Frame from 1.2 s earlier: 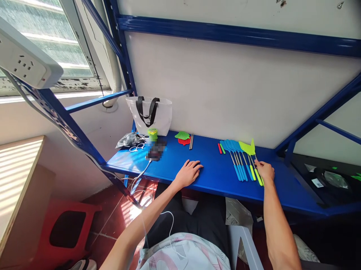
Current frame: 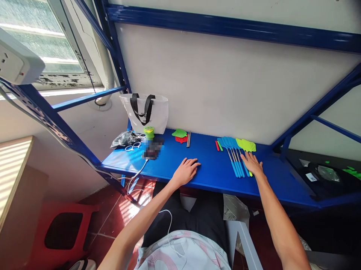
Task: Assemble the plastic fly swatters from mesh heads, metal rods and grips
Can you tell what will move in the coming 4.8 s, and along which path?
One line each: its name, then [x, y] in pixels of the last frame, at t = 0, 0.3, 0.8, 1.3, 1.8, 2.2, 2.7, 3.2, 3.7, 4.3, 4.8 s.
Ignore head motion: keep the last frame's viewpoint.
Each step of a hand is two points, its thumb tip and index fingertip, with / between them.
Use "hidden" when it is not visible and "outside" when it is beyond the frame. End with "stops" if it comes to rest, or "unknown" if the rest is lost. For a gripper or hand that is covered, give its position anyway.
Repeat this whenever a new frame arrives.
green mesh swatter head: [180, 133] [180, 133] [180, 133] [180, 133] [180, 133] [180, 134] [182, 148] [183, 148] [179, 147] stops
red mesh swatter head: [181, 140] [181, 140] [181, 140] [181, 140] [181, 140] [180, 140] [178, 154] [175, 152] [169, 151] stops
red plastic grip: [217, 146] [217, 146] [217, 144] [215, 144] [216, 145] [216, 144] [214, 150] [214, 153] [215, 153] [213, 153] [213, 160]
green plastic grip: [220, 146] [220, 146] hidden hidden hidden hidden [218, 150] [219, 154] [219, 153] [217, 154] [223, 156]
metal rod: [188, 140] [188, 140] [188, 140] [190, 139] [197, 157] [197, 155] [197, 155] [197, 155] [197, 155] [197, 155] [193, 156]
metal rod: [190, 140] [190, 140] [190, 140] [192, 139] [199, 158] stops
left hand: [197, 168]/[202, 165] [197, 169]/[201, 165] [192, 161]/[194, 155] [195, 151]/[193, 145] [197, 157]/[193, 148] [187, 145]/[188, 141] [193, 162]/[187, 158] [187, 158]/[188, 155] [180, 155]/[184, 153] [185, 157]/[187, 156] [188, 159]/[185, 159]
right hand: [241, 154]/[245, 151] [238, 149]/[241, 145] [211, 149]/[215, 146] [211, 150]/[213, 146] [210, 150]/[212, 146] [210, 150]/[211, 146] [207, 157]/[208, 151] [205, 162]/[208, 155] [208, 161]/[207, 156] [211, 161]/[208, 157] [213, 161]/[210, 159]

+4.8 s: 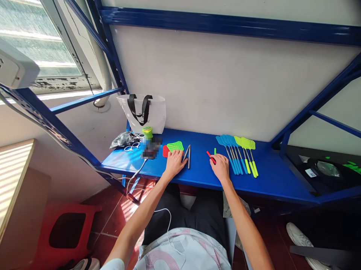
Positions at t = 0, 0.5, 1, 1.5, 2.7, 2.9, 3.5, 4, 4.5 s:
red plastic grip: [211, 157] [209, 155] [197, 157] [195, 159] [198, 157] [197, 159] [195, 162] [198, 162] [196, 165]
metal rod: [186, 153] [184, 147] [174, 148] [174, 148] [176, 149] [178, 150] [185, 148] [194, 151] [198, 150]
metal rod: [189, 157] [189, 157] [189, 157] [189, 157] [189, 157] [189, 157] [189, 157] [187, 151] [183, 144]
left hand: [187, 158]/[184, 157] [184, 152]/[183, 158] [179, 146]/[180, 150] [180, 147]/[180, 151] [183, 149]/[184, 151] [188, 152]/[189, 155] [190, 156]/[194, 158] [186, 158]/[186, 154] [184, 151]/[182, 148]
right hand: [211, 159]/[209, 157] [211, 155]/[211, 158] [199, 160]/[199, 162] [197, 162]/[198, 161] [201, 160]/[202, 160] [199, 162]/[199, 160] [195, 165]/[196, 167] [198, 163]/[201, 168] [217, 156]/[219, 153]

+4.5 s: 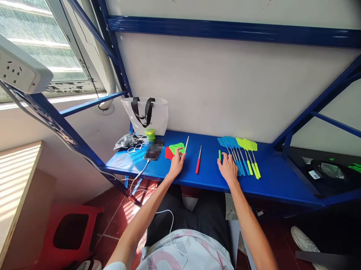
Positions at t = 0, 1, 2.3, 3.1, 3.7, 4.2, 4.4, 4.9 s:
green plastic grip: [220, 155] [199, 159] [204, 158] [198, 166] stops
metal rod: [200, 151] [200, 151] [200, 151] [195, 152] stops
metal rod: [186, 146] [178, 149] [194, 145] [196, 152] [196, 152] [196, 152] [196, 152] [200, 152]
left hand: [186, 153]/[184, 150] [182, 148]/[182, 150] [198, 163]/[200, 162] [198, 166]/[198, 163] [191, 161]/[194, 158] stops
right hand: [219, 158]/[221, 155] [205, 162]/[201, 160] [205, 162]/[206, 166] [203, 162]/[205, 171] [201, 165]/[204, 170] [203, 165]/[197, 159] [202, 166]/[195, 162] [203, 165]/[198, 163]

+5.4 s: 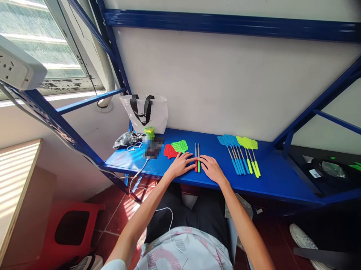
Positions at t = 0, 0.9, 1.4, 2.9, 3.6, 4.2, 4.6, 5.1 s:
green mesh swatter head: [180, 146] [180, 146] [180, 146] [180, 146] [180, 146] [180, 146] [180, 146] [189, 150]
left hand: [196, 166]/[198, 159] [194, 162]/[195, 155] [194, 162]/[193, 154] [192, 161]/[193, 155] stops
right hand: [202, 163]/[196, 158] [200, 162]/[201, 154] [201, 163]/[203, 155] unknown

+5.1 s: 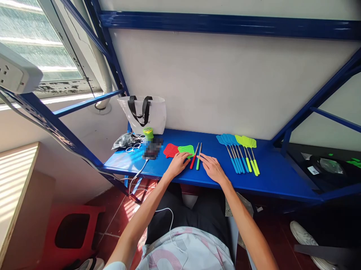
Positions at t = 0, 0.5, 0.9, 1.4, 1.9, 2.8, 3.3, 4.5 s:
green mesh swatter head: [187, 150] [189, 154] [189, 156] [191, 151] [181, 145] stops
green plastic grip: [198, 164] [200, 165] [212, 159] [214, 157] [213, 158] [212, 160] [212, 159] [210, 161]
left hand: [190, 159]/[194, 155] [193, 161]/[189, 155] [193, 163]/[187, 149] [187, 157]/[189, 147] [179, 147]/[178, 148] [179, 147]/[177, 143] [179, 147]/[177, 143] [183, 150]/[178, 146]
right hand: [204, 163]/[196, 156] [201, 162]/[199, 159] [211, 158]/[209, 155] [214, 156]/[211, 155] [211, 155]/[208, 154] [207, 158]/[205, 156] [208, 158]/[207, 156] [205, 160]/[204, 159]

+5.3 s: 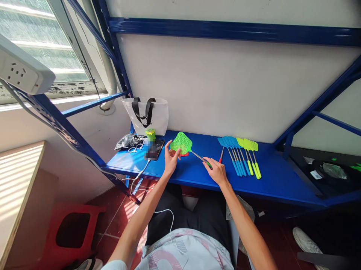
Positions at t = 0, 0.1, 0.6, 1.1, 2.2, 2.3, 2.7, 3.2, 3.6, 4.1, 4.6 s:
green mesh swatter head: [181, 143] [178, 142] [184, 145] [190, 144] stops
red plastic grip: [221, 160] [221, 160] [221, 160] [221, 160] hidden hidden [215, 162] [216, 160] [211, 161] stops
green plastic grip: [208, 164] [207, 165] [208, 166] [198, 173] stops
metal rod: [223, 151] [223, 151] [223, 151] [223, 151] [222, 151] [222, 152] [206, 154] [205, 153] [198, 156] stops
left hand: [180, 148]/[171, 140] [177, 146]/[167, 139] [190, 158]/[191, 158] [190, 161]/[192, 159] [187, 158]/[189, 154] [187, 158]/[188, 155] [186, 160]/[180, 153] [177, 148]/[175, 150] [180, 149]/[175, 142] [179, 148]/[174, 147] [181, 149]/[177, 146]
right hand: [204, 163]/[201, 158] [203, 163]/[201, 158] [206, 164]/[200, 160] [202, 165]/[197, 162] [214, 160]/[214, 155] [213, 162]/[214, 157] [212, 160]/[210, 157] [214, 158]/[210, 158] [207, 160]/[203, 157] stops

